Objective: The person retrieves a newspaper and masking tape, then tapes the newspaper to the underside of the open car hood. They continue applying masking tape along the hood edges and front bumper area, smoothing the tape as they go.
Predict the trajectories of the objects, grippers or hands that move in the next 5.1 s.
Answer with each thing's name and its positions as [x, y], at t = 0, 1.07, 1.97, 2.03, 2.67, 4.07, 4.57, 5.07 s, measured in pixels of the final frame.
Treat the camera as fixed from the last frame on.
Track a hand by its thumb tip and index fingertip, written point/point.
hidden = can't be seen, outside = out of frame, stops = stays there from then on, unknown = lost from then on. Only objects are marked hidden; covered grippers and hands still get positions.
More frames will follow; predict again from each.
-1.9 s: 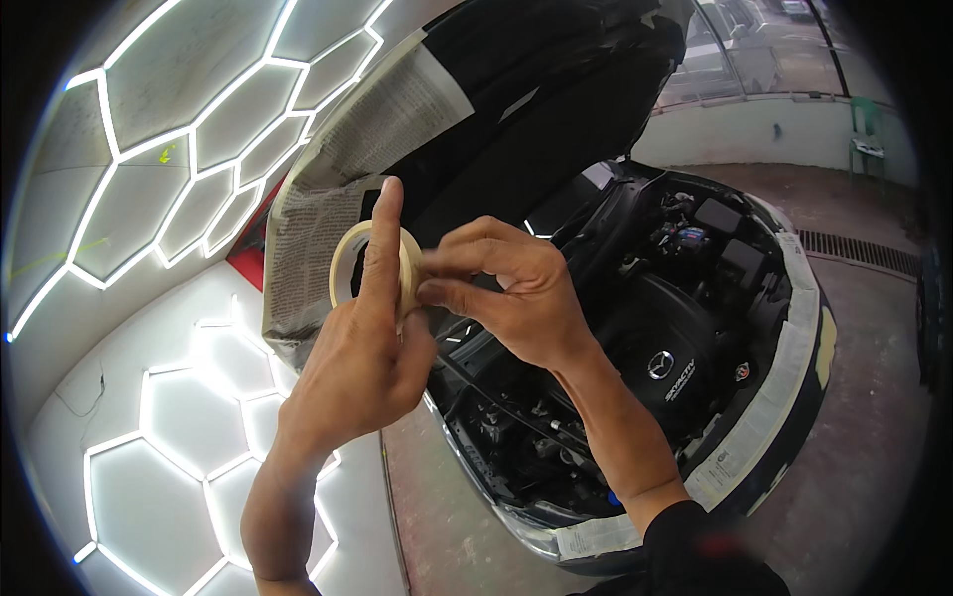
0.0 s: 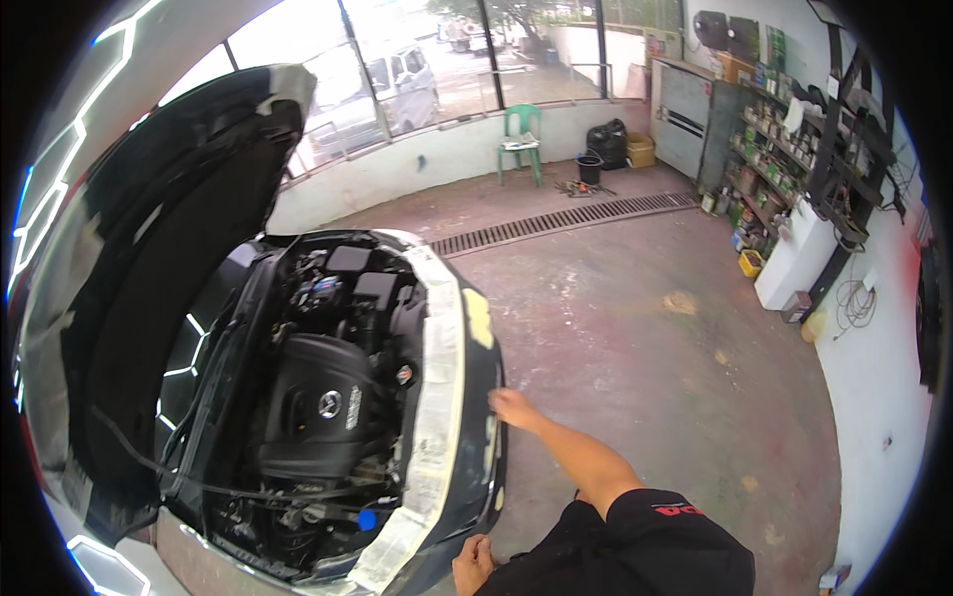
colorful newspaper strip: [520, 139] [520, 139] [520, 139] [520, 139] [520, 139] [476, 163] stops
left hand: [485, 546]/[480, 538] [545, 284]/[542, 289] [482, 234]/[479, 239] [481, 233]/[478, 239] [419, 176]/[419, 180] [466, 167]/[464, 172] [457, 162]/[455, 165] [463, 155]/[452, 159]
right hand: [490, 399]/[486, 398] [633, 319]/[632, 324] [557, 176]/[560, 180] [542, 168]/[545, 173] [484, 157]/[484, 158] [471, 170]/[472, 171] stops

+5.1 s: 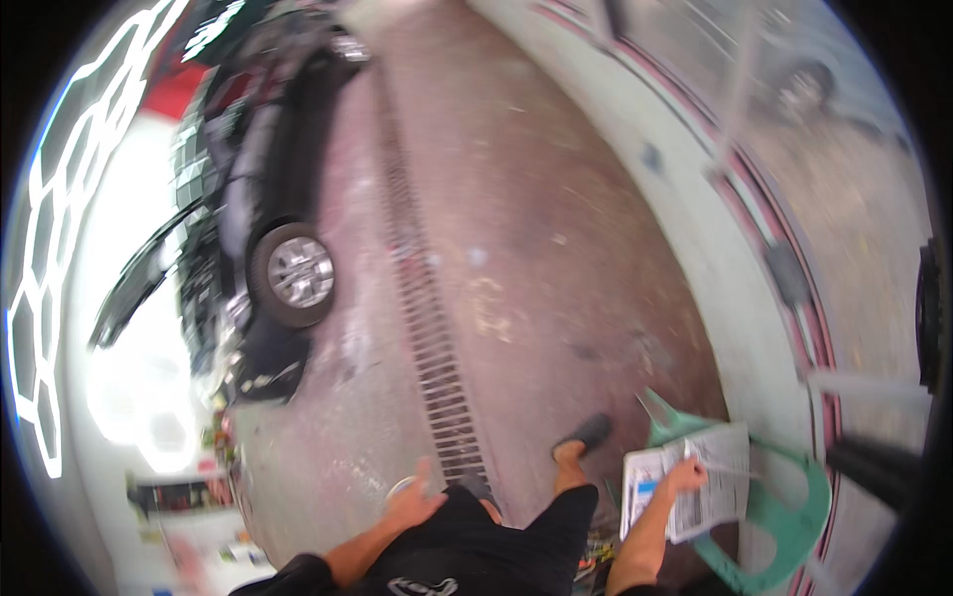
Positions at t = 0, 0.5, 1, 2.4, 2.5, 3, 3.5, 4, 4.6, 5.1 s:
roll of masking tape: [404, 490] [456, 477] [408, 384] hidden hidden hidden hidden hidden hidden hidden
colorful newspaper strip: [715, 463] [507, 475] [449, 488] hidden hidden hidden hidden hidden hidden hidden
left hand: [440, 500]/[423, 465] [487, 519]/[488, 496] [446, 477]/[462, 447] unknown
right hand: [686, 456]/[696, 459] [494, 513]/[500, 500] [504, 495]/[534, 463] unknown

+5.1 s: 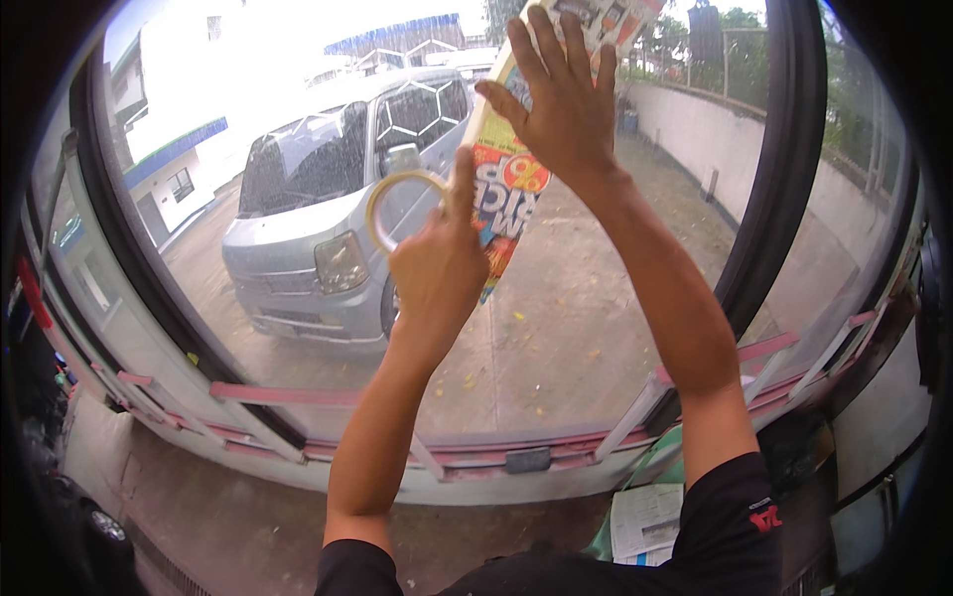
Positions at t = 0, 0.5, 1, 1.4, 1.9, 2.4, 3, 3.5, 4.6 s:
roll of masking tape: [410, 213] [369, 351] [366, 330] [371, 399] outside hidden hidden hidden hidden
colorful newspaper strip: [515, 155] [486, 197] [512, 131] [503, 171] hidden hidden hidden hidden hidden
left hand: [453, 232]/[453, 155] [401, 344]/[404, 289] [396, 331]/[396, 287] [408, 370]/[395, 359] outside unknown
right hand: [481, 87]/[510, 26] [482, 87]/[514, 29] [427, 296]/[410, 265] [404, 350]/[390, 337] outside unknown

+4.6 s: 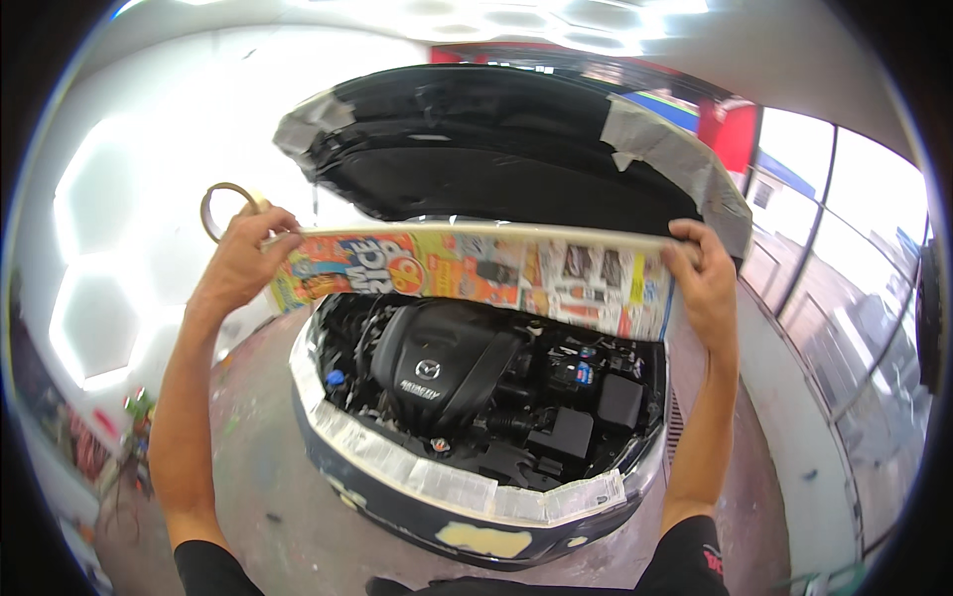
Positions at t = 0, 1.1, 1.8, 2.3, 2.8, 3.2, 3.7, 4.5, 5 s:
roll of masking tape: [231, 213] [272, 92] [270, 97] [271, 101] [276, 105] [281, 106] [290, 101] [290, 105] [278, 115]
colorful newspaper strip: [474, 273] [508, 143] [496, 144] [496, 145] [495, 148] [488, 142] [490, 142] [490, 135] [493, 144]
left hand: [289, 240]/[286, 231] [318, 88]/[322, 92] [320, 89]/[320, 99] [318, 97]/[319, 103] [323, 99]/[326, 103] [328, 102]/[332, 102] [334, 104]/[336, 104] [339, 109]/[335, 114] [318, 117]/[326, 107]
right hand: [664, 247]/[668, 234] [683, 197]/[686, 197] [654, 209]/[681, 196] [578, 192]/[629, 163] [476, 168]/[516, 122] [445, 161]/[478, 110] [406, 156]/[435, 104] [349, 152]/[373, 103] [338, 142]/[356, 109]

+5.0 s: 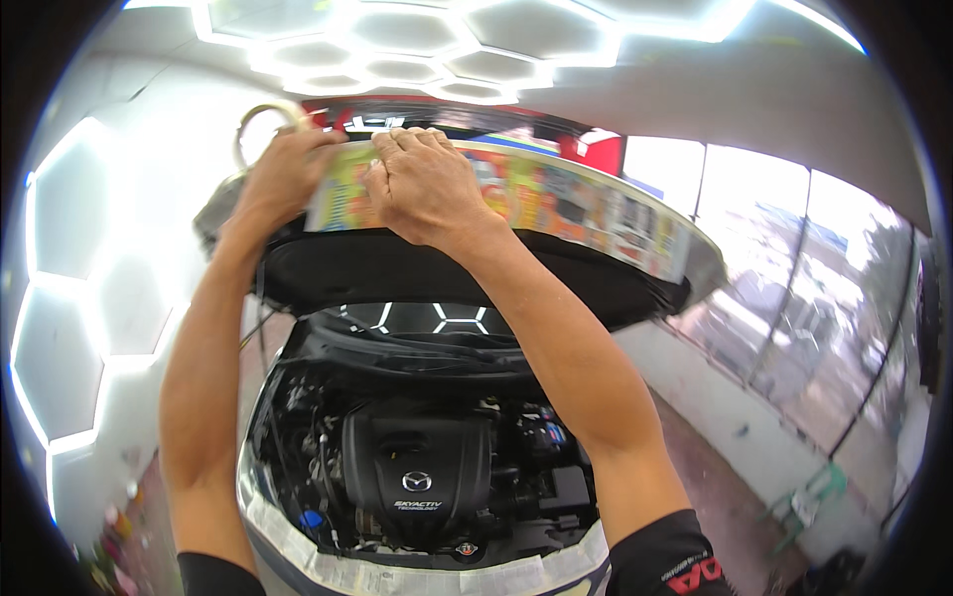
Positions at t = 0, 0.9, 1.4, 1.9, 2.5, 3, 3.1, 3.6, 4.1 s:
roll of masking tape: [271, 136] [581, 302] [656, 224] [634, 192] [630, 193] [639, 195] [637, 208] [560, 278] [363, 294]
short piece of masking tape: hidden hidden [725, 290] [673, 256] [661, 241] [656, 259] stops
left hand: [332, 144]/[334, 138] [570, 333]/[575, 227] [671, 279]/[708, 255] [640, 235]/[686, 204] [640, 232]/[682, 205] [650, 233]/[693, 206] [655, 236]/[702, 211] [586, 312]/[578, 215] [409, 293]/[392, 270]
right hand: [383, 169]/[392, 138] [606, 327]/[621, 268] [722, 283]/[716, 285] [671, 250]/[667, 250] [654, 236]/[663, 243] [669, 236]/[669, 255] [674, 239]/[687, 253] [598, 286]/[591, 244] [487, 158]/[487, 157]

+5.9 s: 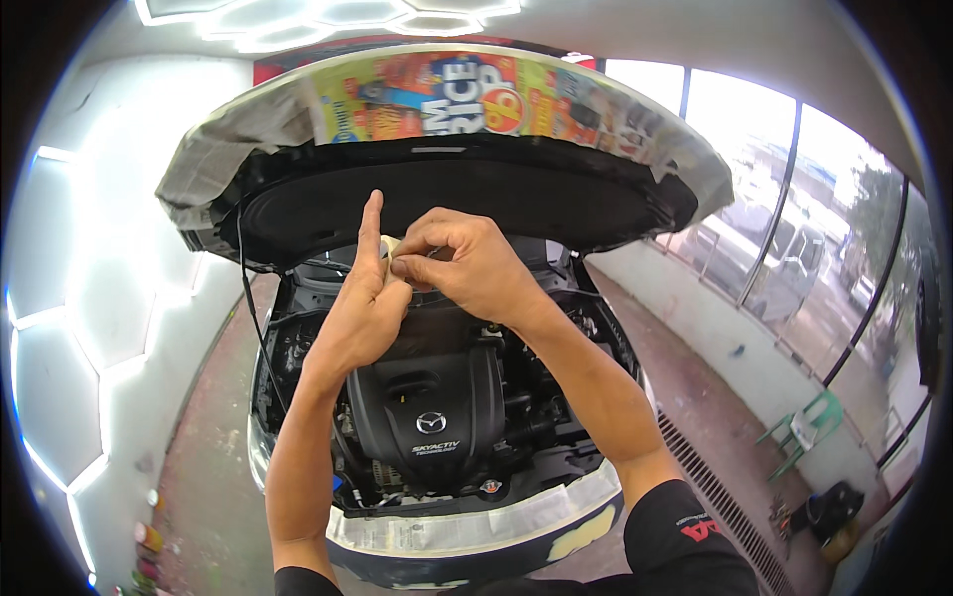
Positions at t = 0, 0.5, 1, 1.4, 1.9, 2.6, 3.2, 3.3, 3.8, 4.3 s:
roll of masking tape: [387, 262] [378, 67] [407, 26] [407, 27] [382, 25] [545, 173] [600, 45] [601, 43] [620, 52] [622, 54]
short piece of masking tape: hidden [482, 170] [471, 117] [468, 96] [459, 91] hidden hidden hidden hidden hidden
short piece of masking tape: hidden hidden hidden hidden hidden [595, 194] [598, 168] [607, 163] [646, 162] [629, 146]
left hand: [397, 284]/[371, 199] [472, 135]/[462, 75] [460, 95]/[457, 43] [451, 89]/[460, 40] [450, 83]/[457, 34] [560, 212]/[568, 203] [606, 121]/[629, 81] [606, 120]/[629, 80] [620, 126]/[645, 90] [621, 131]/[647, 90]
right hand: [402, 266]/[396, 246] [496, 168]/[489, 170] [472, 118]/[473, 127] [476, 94]/[474, 105] [459, 100]/[455, 139] [602, 197]/[598, 194] [600, 165]/[592, 164] [610, 161]/[600, 161] [650, 159]/[639, 158] [634, 145]/[623, 145]

